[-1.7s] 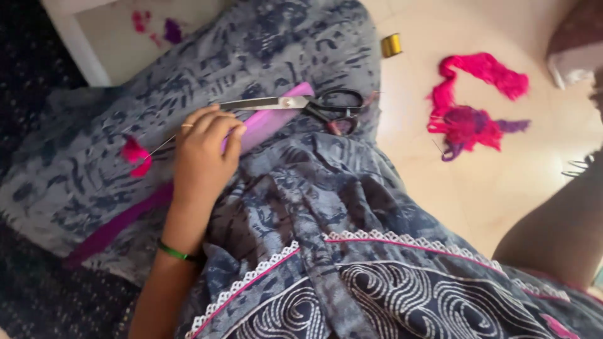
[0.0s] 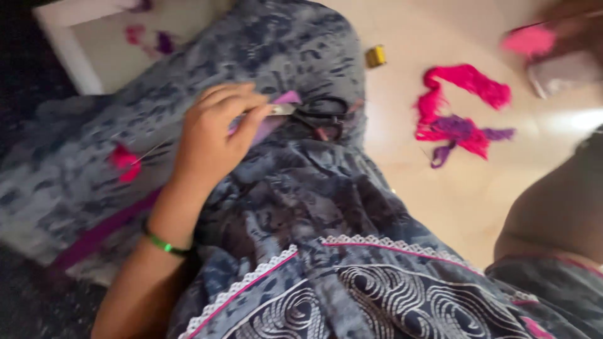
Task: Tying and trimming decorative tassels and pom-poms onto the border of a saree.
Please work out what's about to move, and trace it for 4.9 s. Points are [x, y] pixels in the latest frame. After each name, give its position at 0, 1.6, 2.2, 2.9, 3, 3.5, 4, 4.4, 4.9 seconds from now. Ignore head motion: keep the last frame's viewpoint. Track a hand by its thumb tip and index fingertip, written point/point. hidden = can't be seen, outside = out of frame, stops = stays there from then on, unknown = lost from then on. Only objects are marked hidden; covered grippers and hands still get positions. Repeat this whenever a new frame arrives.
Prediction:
pink plastic comb: [269, 118] [504, 14] [385, 31] [310, 102] [362, 63] [357, 59] [375, 51] [217, 221] [217, 221]
long pink silk thread bundle: hidden hidden [271, 105] [266, 119] [266, 113] [259, 116] [234, 133] [27, 207] [332, 43]

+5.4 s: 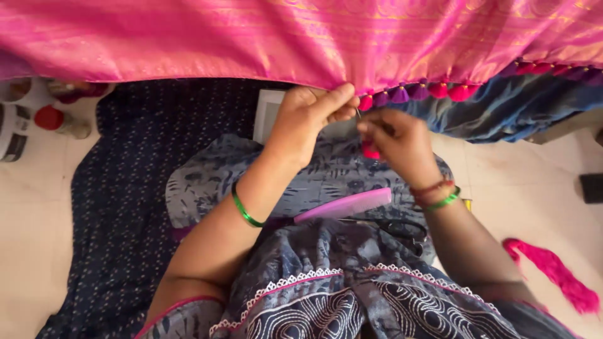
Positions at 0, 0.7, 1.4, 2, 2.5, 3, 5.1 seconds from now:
long pink silk thread bundle: [370, 149] [339, 130] [343, 116] [353, 112] [354, 118] [351, 112] [431, 164]
pink and gold silk saree: [311, 40] [287, 43] [287, 32] [294, 34] [294, 38] [294, 34] [302, 40]
sewing needle: [359, 115] hidden hidden hidden [371, 85] [372, 81] hidden
left hand: [342, 89]/[352, 96] [348, 102]/[356, 106] [350, 86]/[358, 95] [350, 87]/[362, 96] [353, 90]/[364, 95] [345, 91]/[358, 92] [349, 103]/[354, 87]
right hand: [366, 127]/[365, 125] [360, 104]/[358, 103] [360, 93]/[369, 88] [394, 68]/[429, 24] [390, 72]/[399, 76] [395, 58]/[405, 63] unknown

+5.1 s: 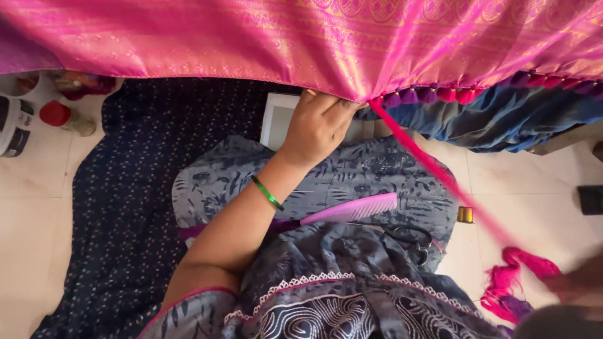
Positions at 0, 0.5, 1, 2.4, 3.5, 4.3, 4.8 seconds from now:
pink plastic comb: [351, 208] [351, 208] [351, 208] [412, 121] [344, 191] stops
long pink silk thread bundle: [438, 171] [352, 125] [353, 124] [345, 107] [337, 142] [346, 135] [350, 135]
pink and gold silk saree: [320, 45] [310, 34] [305, 62] [316, 53] [313, 31] [309, 30] [305, 25]
left hand: [360, 108]/[366, 93] [356, 107]/[366, 109] [348, 89]/[347, 97] [353, 79]/[356, 90] [351, 111]/[346, 106] [355, 102]/[355, 110] [372, 105]/[376, 106]

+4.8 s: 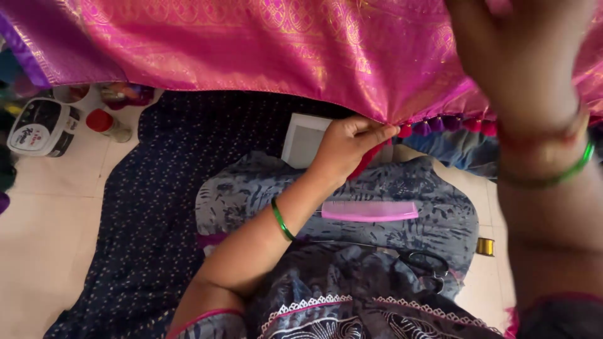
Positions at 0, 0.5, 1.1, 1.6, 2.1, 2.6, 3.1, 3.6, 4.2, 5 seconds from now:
long pink silk thread bundle: [367, 158] [367, 158] [350, 157] [363, 138] [367, 147] [365, 148] [335, 170] [344, 150] [349, 140] [338, 138]
pink and gold silk saree: [330, 55] [323, 58] [319, 65] [319, 64] [316, 75] [317, 77] [309, 72] [302, 59] [294, 69] [311, 62]
strand of gold thread: hidden hidden hidden [370, 160] [366, 166] [363, 171] [352, 170] [351, 127] [361, 129] hidden
left hand: [390, 130]/[394, 131] [390, 133]/[389, 135] [353, 119]/[360, 118] [356, 123]/[363, 125] [366, 128]/[375, 133] [364, 128]/[372, 129] [364, 130]/[362, 135] [362, 141]/[364, 138] [361, 138]/[359, 133] [357, 134]/[352, 128]

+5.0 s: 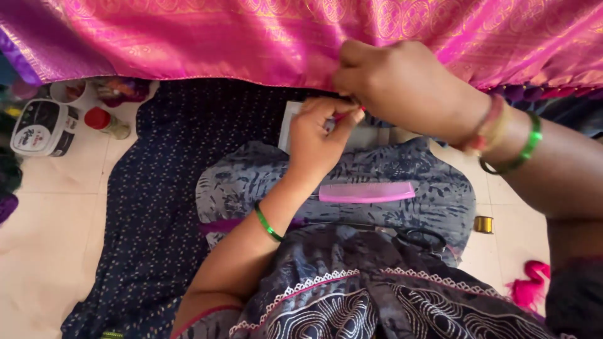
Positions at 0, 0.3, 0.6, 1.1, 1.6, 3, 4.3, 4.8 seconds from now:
long pink silk thread bundle: [342, 119] [341, 119] [349, 138] [360, 134] [371, 130] [360, 124] [345, 126] [346, 144]
pink and gold silk saree: [311, 40] [314, 42] [332, 46] [321, 41] [346, 48] [338, 42] [322, 49] [326, 52]
strand of gold thread: hidden hidden hidden hidden hidden [358, 100] [365, 126] [364, 124]
left hand: [361, 113]/[356, 107] [361, 114]/[358, 112] [356, 114]/[358, 108] [361, 103]/[363, 97] [370, 114]/[364, 109] [350, 105]/[347, 106] [355, 125]/[354, 123] [364, 141]/[360, 137]
right hand: [359, 104]/[350, 90] [366, 96]/[366, 88] [398, 115]/[390, 107] [366, 91]/[365, 83] [384, 100]/[383, 102] [371, 106]/[377, 103] [374, 120]/[370, 109] [380, 109]/[383, 106]

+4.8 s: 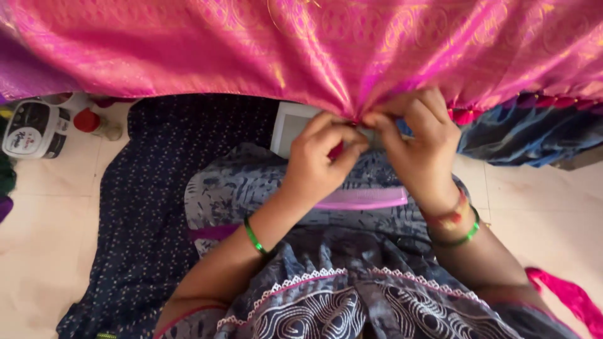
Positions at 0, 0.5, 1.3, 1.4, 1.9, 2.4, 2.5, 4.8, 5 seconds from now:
pink and gold silk saree: [320, 52] [291, 48] stops
strand of gold thread: [359, 125] [356, 126] [339, 120] [346, 120] [347, 120] [347, 120] [347, 120] hidden hidden
left hand: [359, 143]/[355, 139] [335, 120]/[353, 103] [326, 118]/[322, 121] [330, 122]/[328, 124] [332, 121]/[332, 119] [333, 121]/[326, 113] [339, 121]/[336, 116] unknown
right hand: [375, 110]/[378, 108] [366, 134]/[367, 128] [378, 129]/[353, 119] [368, 130]/[355, 121] [346, 114]/[343, 94] [350, 117]/[343, 108] [360, 119]/[355, 111] outside outside

